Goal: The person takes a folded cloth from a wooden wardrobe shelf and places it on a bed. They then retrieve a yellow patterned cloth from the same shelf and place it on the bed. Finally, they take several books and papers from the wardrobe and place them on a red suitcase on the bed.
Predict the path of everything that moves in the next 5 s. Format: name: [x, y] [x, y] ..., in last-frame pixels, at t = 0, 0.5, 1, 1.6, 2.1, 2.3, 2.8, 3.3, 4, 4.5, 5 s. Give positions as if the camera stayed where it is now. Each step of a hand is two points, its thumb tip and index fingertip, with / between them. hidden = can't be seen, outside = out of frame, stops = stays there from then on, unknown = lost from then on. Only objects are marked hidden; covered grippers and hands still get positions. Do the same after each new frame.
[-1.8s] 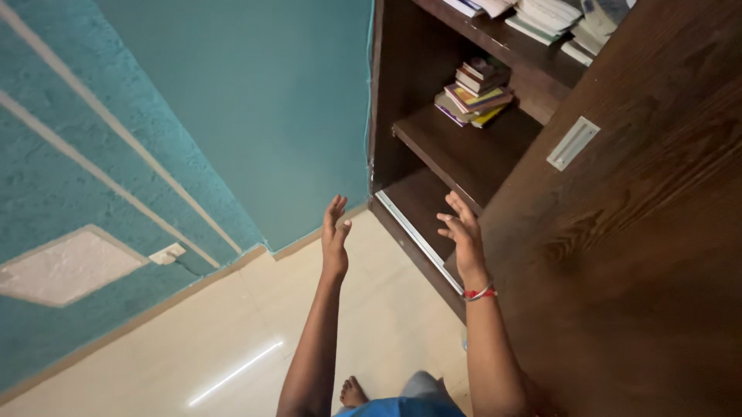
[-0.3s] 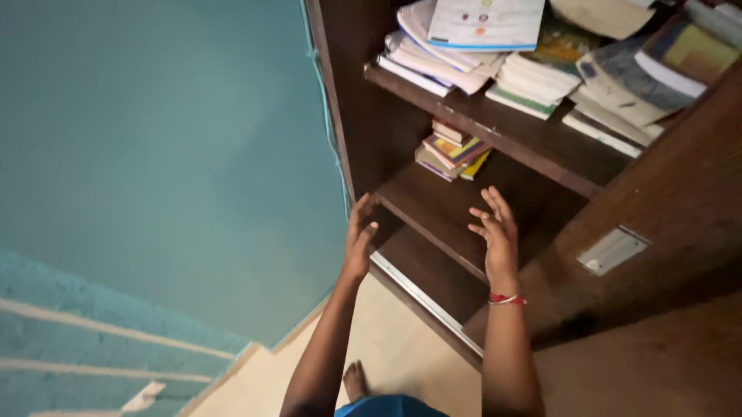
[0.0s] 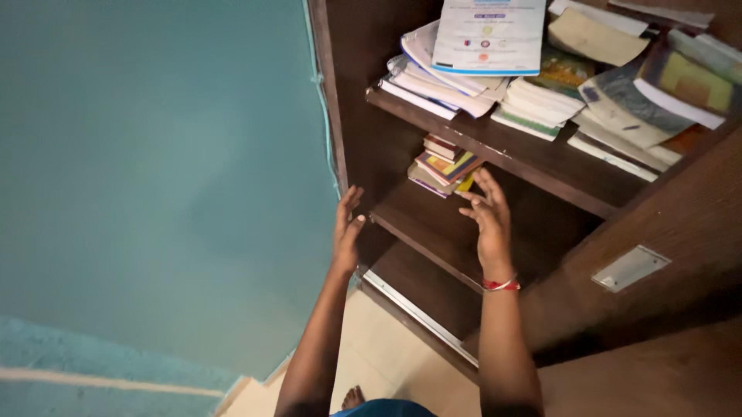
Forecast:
white and blue printed booklet: [490, 23] [490, 23] [471, 22] [476, 26] [470, 37] [466, 40] [467, 56] [466, 95] [457, 122] [437, 172] [456, 228]
left hand: [361, 219]/[352, 188] [376, 169]/[371, 134] [431, 85]/[423, 47] [452, 73]/[432, 45] [454, 90]/[437, 61] [452, 92]/[435, 63] [443, 121]/[439, 82] [433, 135]/[422, 95] [425, 168]/[423, 125] [402, 219]/[419, 166] [419, 255]/[443, 204]
right hand: [478, 200]/[484, 171] [485, 156]/[497, 131] [479, 84]/[503, 54] [482, 90]/[510, 68] [479, 102]/[503, 86] [479, 108]/[501, 92] [499, 129]/[514, 118] [515, 153]/[523, 140] [471, 196]/[514, 175] [446, 262]/[501, 233] [465, 319]/[528, 285]

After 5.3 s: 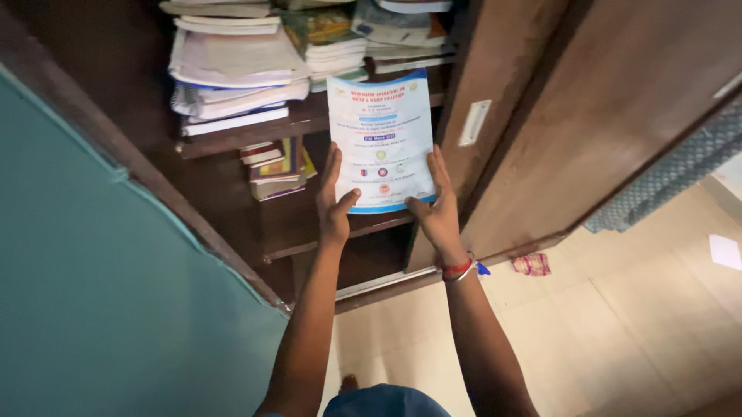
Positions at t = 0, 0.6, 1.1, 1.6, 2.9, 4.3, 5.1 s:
white and blue printed booklet: [380, 142] [440, 164] [502, 194] [602, 228] outside outside outside
left hand: [358, 193]/[339, 151] [413, 216]/[397, 171] [472, 235]/[465, 190] [548, 257]/[552, 213] outside outside outside
right hand: [411, 202]/[429, 151] [465, 226]/[488, 180] [518, 250]/[545, 213] [608, 294]/[657, 262] outside outside outside

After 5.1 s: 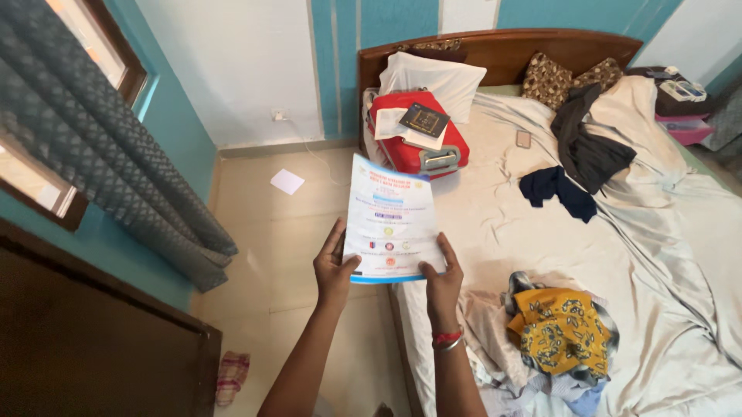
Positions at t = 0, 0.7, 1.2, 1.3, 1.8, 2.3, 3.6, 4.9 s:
white and blue printed booklet: [390, 220] [408, 166] [419, 158] [420, 153] [414, 120] [408, 130] [415, 107] [448, 112]
left hand: [361, 258]/[341, 220] [376, 196]/[362, 166] [388, 183]/[379, 161] [388, 181]/[379, 159] [380, 147]/[372, 128] [388, 147]/[387, 136] [395, 116]/[396, 111] [385, 103]/[381, 102]
right hand: [422, 266]/[439, 236] [433, 208]/[454, 183] [454, 190]/[463, 174] [457, 184]/[465, 168] [446, 150]/[450, 130] [432, 145]/[439, 129] [433, 120]/[440, 109] [427, 113]/[429, 104]

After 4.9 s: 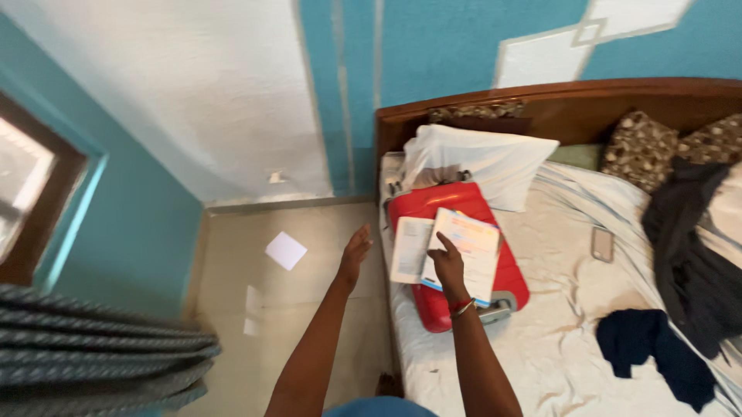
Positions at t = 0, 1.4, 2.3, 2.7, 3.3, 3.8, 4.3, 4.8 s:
left hand: [368, 239]/[367, 224] [49, 279]/[26, 277] outside outside outside outside outside outside
right hand: [430, 253]/[436, 234] [133, 214]/[119, 205] outside outside outside outside outside outside

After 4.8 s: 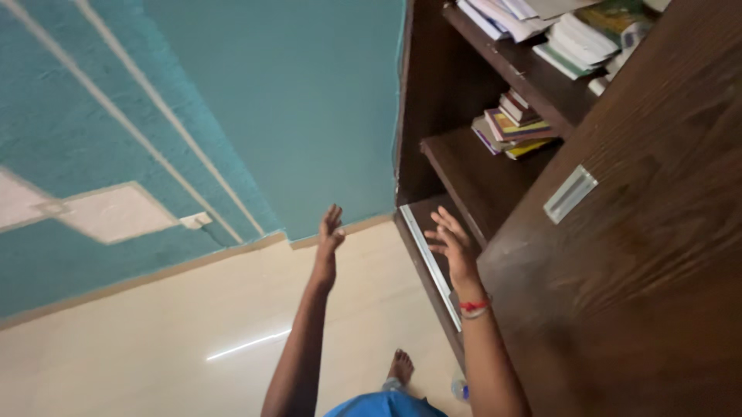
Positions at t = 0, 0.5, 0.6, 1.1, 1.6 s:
left hand: [340, 231]/[331, 202] [385, 142]/[381, 124] [395, 131]/[392, 111] [439, 61]/[445, 44] [471, 4]/outside
right hand: [443, 227]/[442, 209] [478, 139]/[481, 127] [485, 127]/[488, 115] [518, 60]/[531, 50] [548, 29]/[580, 14]

